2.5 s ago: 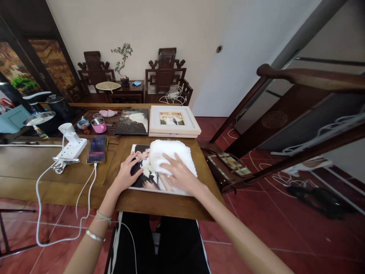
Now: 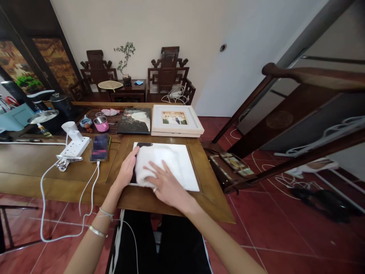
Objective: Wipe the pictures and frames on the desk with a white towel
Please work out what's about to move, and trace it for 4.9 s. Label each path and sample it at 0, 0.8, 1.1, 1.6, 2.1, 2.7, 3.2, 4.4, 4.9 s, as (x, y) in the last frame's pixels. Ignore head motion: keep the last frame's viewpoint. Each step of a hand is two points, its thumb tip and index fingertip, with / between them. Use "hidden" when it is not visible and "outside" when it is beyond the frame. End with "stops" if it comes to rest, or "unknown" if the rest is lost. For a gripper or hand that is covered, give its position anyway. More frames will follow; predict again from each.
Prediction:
white towel: (157, 165) (159, 146) (152, 146) (187, 163) (180, 153) (190, 187) (180, 149) (185, 167) (178, 156)
left hand: (134, 156)/(139, 148) (144, 164)/(148, 157) (143, 164)/(147, 157) (143, 163)/(145, 152) stops
right hand: (158, 187)/(143, 182) (152, 154)/(146, 152) (146, 151)/(142, 148) (188, 179)/(183, 181) (179, 165)/(175, 166) (204, 213)/(194, 218) (175, 153)/(170, 150) (184, 183)/(177, 184) (175, 167)/(168, 166)

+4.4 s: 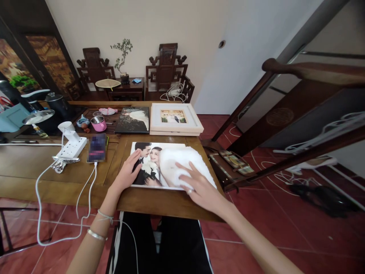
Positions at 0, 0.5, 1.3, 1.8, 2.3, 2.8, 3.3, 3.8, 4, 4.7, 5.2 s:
white towel: (185, 167) (178, 156) (175, 165) (170, 169) (171, 152) (171, 176) (172, 151) (170, 185) (170, 169) (168, 182) (171, 151)
right hand: (184, 184)/(177, 185) (174, 168)/(168, 167) (172, 179)/(165, 180) (168, 187)/(159, 186) (166, 162)/(159, 160) (168, 195)/(159, 194) (166, 160)/(159, 157) (171, 209)/(158, 210) (170, 188)/(161, 187) (171, 205)/(159, 206) (163, 159)/(157, 158)

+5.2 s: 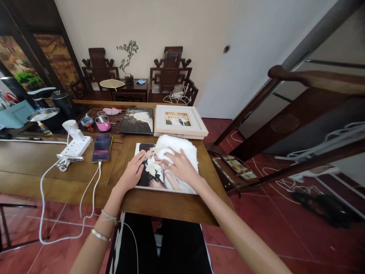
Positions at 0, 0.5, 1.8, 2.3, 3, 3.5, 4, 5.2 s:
white towel: (176, 153) (180, 174) (167, 166) (185, 173) (163, 147) (193, 170) (186, 156) (188, 153)
right hand: (168, 161)/(161, 159) (180, 192)/(174, 193) (160, 184)/(150, 179) (180, 188)/(173, 188) (158, 152)/(154, 151) (191, 188)/(184, 189) (181, 165)/(176, 163) (180, 159)/(175, 158)

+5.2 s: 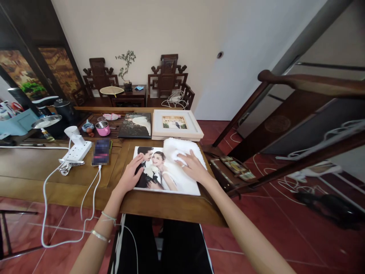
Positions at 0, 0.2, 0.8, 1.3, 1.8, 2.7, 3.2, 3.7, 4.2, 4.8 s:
white towel: (184, 155) (187, 168) (182, 160) (187, 183) (181, 153) (179, 162) (180, 161) (180, 169) (178, 162) (178, 163)
right hand: (176, 161)/(172, 160) (182, 182)/(177, 183) (178, 171)/(175, 171) (187, 201)/(181, 205) (175, 159)/(172, 159) (173, 174)/(168, 175) (174, 172)/(170, 172) (176, 181)/(171, 182) (173, 175)/(166, 175) (175, 176)/(169, 177)

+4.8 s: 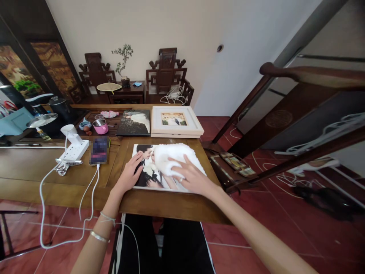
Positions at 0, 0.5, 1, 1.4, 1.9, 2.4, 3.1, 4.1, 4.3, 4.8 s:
white towel: (178, 161) (180, 158) (172, 162) (166, 149) (168, 175) (162, 151) (182, 160) (161, 150) (147, 147) (183, 151)
right hand: (175, 174)/(169, 176) (174, 172)/(169, 172) (169, 177)/(162, 176) (161, 158)/(154, 157) (164, 194)/(154, 194) (154, 162)/(148, 159) (173, 171)/(167, 169) (153, 156)/(150, 156) (137, 150)/(135, 149) (176, 156)/(172, 154)

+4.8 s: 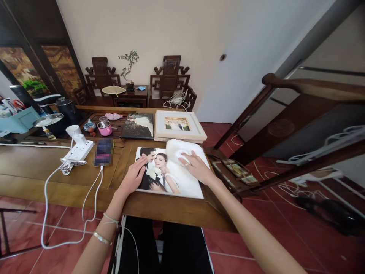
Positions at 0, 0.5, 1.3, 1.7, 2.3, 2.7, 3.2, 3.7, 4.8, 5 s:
white towel: (186, 156) (190, 187) (191, 174) (188, 178) (186, 174) (180, 171) (174, 166) (169, 163) (176, 157) (170, 158)
right hand: (179, 160)/(176, 158) (189, 207)/(185, 212) (186, 187)/(183, 190) (187, 195)/(182, 196) (179, 189)/(174, 190) (173, 184)/(168, 184) (166, 179)/(160, 180) (162, 174)/(156, 174) (166, 167)/(161, 164) (157, 168)/(152, 165)

